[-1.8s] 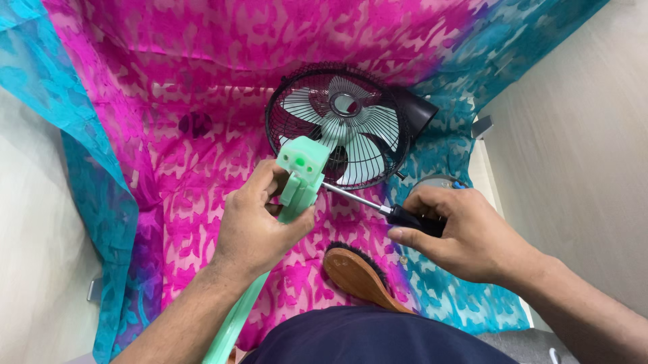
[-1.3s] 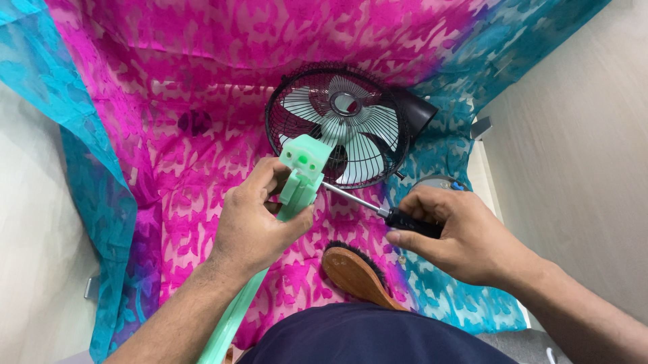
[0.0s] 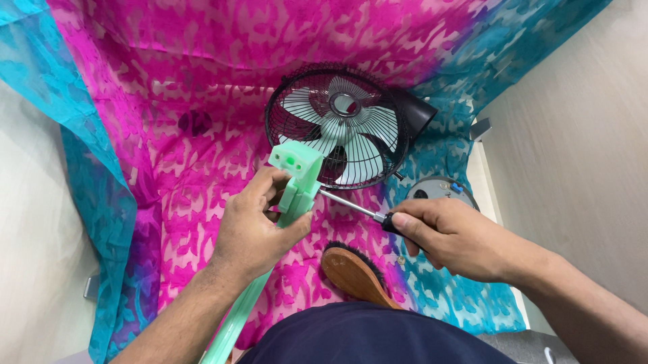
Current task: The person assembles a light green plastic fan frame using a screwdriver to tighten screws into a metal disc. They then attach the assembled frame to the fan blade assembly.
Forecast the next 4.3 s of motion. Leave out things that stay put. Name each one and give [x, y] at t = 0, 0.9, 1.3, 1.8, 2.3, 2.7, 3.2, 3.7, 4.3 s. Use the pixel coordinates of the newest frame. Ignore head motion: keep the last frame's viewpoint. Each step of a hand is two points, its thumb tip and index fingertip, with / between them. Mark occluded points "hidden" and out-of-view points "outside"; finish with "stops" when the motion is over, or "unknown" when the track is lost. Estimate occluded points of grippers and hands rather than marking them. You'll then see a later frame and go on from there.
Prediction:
black-handled screwdriver: [389, 221] [393, 211] [392, 214] [392, 220] [395, 226] [398, 233] [406, 242] [405, 224] [395, 238]
left hand: [308, 216]/[295, 184] [306, 212]/[292, 181] [306, 208]/[291, 177] [302, 211]/[291, 175] [308, 215]/[298, 172] [309, 216]/[301, 175] [309, 216]/[300, 170] [312, 225]/[304, 189] [316, 224]/[302, 192]
right hand: [398, 223]/[409, 245] [394, 223]/[400, 211] [398, 237]/[403, 222] [389, 238]/[400, 233] [391, 245]/[405, 241] [397, 250]/[410, 246] [400, 223]/[409, 256] [392, 240]/[399, 214] [376, 249]/[389, 253]

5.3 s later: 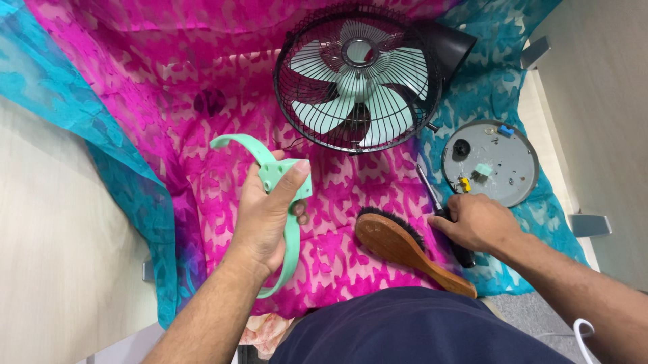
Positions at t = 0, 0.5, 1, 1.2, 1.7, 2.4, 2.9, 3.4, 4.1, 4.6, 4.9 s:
light green curved plastic fan frame: [283, 180] [299, 171] [312, 183] [308, 175] [335, 173] [363, 204] [378, 217] [373, 216] [367, 202] [286, 71] [279, 29]
left hand: [302, 170]/[285, 156] [329, 170]/[314, 161] [347, 196]/[298, 156] [343, 190]/[299, 149] [356, 193]/[310, 149] [374, 214]/[352, 184] [389, 230]/[368, 198] [384, 230]/[364, 197] [380, 210]/[349, 185] [296, 93]/[269, 41] [289, 64]/outside
right hand: [430, 221]/[460, 226] [438, 207]/[456, 210] [500, 183]/[512, 168] [493, 180]/[504, 174] [446, 161]/[449, 149] [459, 170]/[462, 160] [451, 176]/[448, 163] [552, 129]/[545, 130] [514, 178]/[521, 180] [515, 151]/[514, 156] [481, 116]/[482, 129]

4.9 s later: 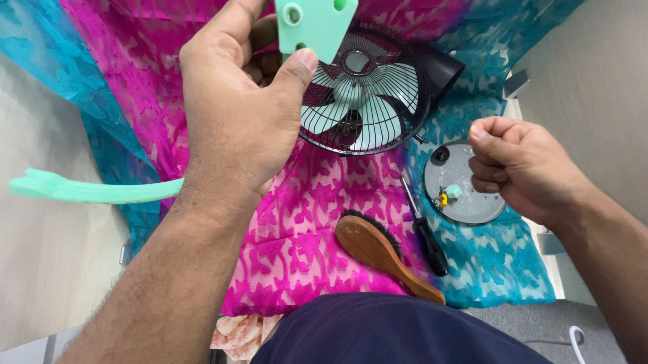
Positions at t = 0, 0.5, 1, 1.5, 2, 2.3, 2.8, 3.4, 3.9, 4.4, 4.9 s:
light green curved plastic fan frame: [309, 20] [321, 18] [336, 27] [347, 29] [346, 28] [356, 39] [354, 42] [351, 59] [356, 55] [376, 78] [297, 46]
thin metal screw: hidden hidden [419, 63] [417, 69] [415, 74] hidden hidden hidden hidden [385, 126] [400, 116]
small metal nut: hidden hidden hidden hidden [346, 55] [356, 66] [355, 67] [352, 90] [361, 83] hidden hidden
left hand: [314, 55]/outside [324, 52]/outside [345, 63]/outside [353, 65]/outside [353, 61]/outside [359, 72]/[351, 20] [353, 73]/[347, 32] [348, 100]/[331, 34] [361, 96]/[338, 30] [357, 97]/[372, 35] [303, 71]/[269, 16]
right hand: [477, 128]/[478, 140] [413, 115]/[418, 124] [344, 60]/[358, 59] [358, 50]/[390, 38] [400, 35]/[409, 90] [377, 57]/[382, 78] [378, 54]/[387, 73] [363, 92]/[367, 80] [368, 79]/[389, 56] [388, 93]/[364, 99] [388, 108]/[378, 102]

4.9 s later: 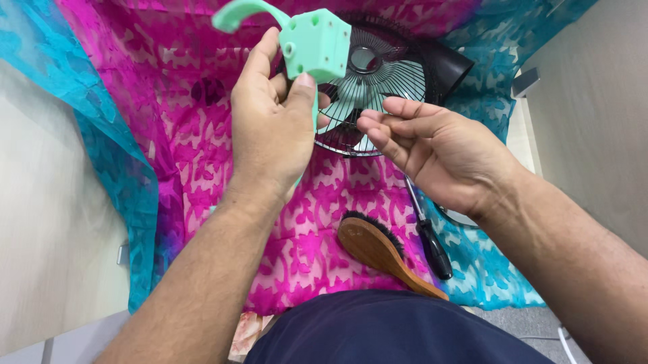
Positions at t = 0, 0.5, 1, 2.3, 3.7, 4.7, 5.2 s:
light green curved plastic fan frame: [309, 48] [288, 21] [343, 51] [358, 52] [362, 88] [329, 62] [346, 54]
thin metal screw: [408, 119] [426, 107] [448, 93] hidden hidden [371, 79] [361, 79]
left hand: [314, 72]/[282, 17] [319, 47]/[299, 37] [355, 84]/[334, 66] [360, 82]/[350, 64] [368, 123]/[351, 94] [330, 95]/[333, 97] [344, 93]/[343, 95]
right hand: [396, 111]/[386, 104] [408, 84]/[403, 93] [399, 84]/[391, 81] [431, 94]/[424, 73] [374, 67]/[371, 111] [386, 71]/[387, 72] [366, 86]/[380, 82]

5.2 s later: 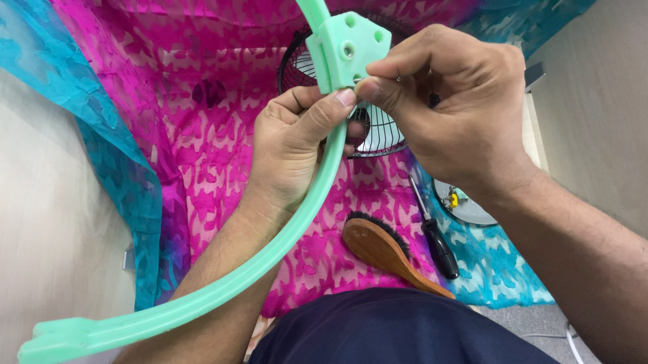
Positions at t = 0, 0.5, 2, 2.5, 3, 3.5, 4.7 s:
light green curved plastic fan frame: [344, 55] [350, 69] [319, 124] [324, 126] [310, 114] [256, 38] [280, 65]
black-handled screwdriver: [431, 229] [431, 229] [431, 229] [434, 222] [441, 156] [390, 101] [401, 106]
thin metal screw: [359, 80] [365, 93] [329, 140] [333, 141] [321, 132] [276, 61] [298, 88]
left hand: [343, 95]/[342, 96] [352, 107]/[341, 100] [324, 150]/[312, 147] [327, 152]/[317, 149] [313, 139]/[300, 130] [271, 74]/[256, 67] [290, 98]/[274, 89]
right hand: [365, 87]/[379, 82] [362, 108]/[384, 102] [399, 212]/[398, 204] [433, 231]/[446, 210] [447, 170]/[429, 144] [432, 135]/[431, 94] [462, 145]/[473, 100]

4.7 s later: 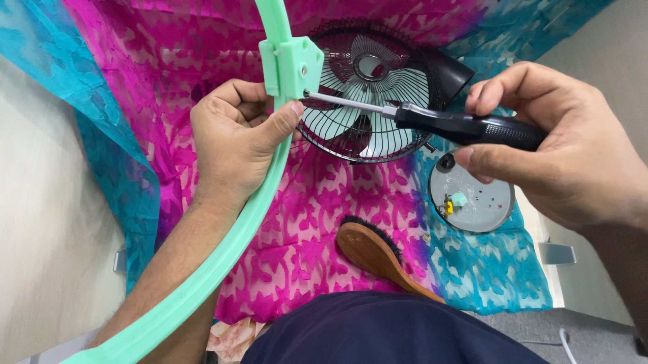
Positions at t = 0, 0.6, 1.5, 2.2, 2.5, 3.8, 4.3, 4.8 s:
light green curved plastic fan frame: [290, 70] [289, 82] [289, 86] [285, 86] [292, 80] [289, 80] [300, 79] [412, 85]
black-handled screwdriver: [421, 117] [409, 124] [409, 128] [407, 127] [407, 130] [409, 129] [402, 148] [410, 159]
thin metal screw: [306, 93] [304, 106] [305, 109] [302, 110] [308, 105] [305, 104] hidden hidden
left hand: [298, 103]/[281, 93] [296, 116]/[278, 106] [296, 117]/[277, 110] [293, 116]/[274, 101] [297, 112]/[277, 101] [298, 112]/[279, 96] [306, 112]/[288, 93] [377, 111]/[367, 66]
right hand: [464, 154]/[476, 112] [462, 137]/[466, 129] [454, 142]/[461, 130] [460, 153]/[469, 130] [453, 159]/[462, 139] [452, 158]/[463, 135] [451, 146]/[442, 186] [413, 184]/[405, 159]

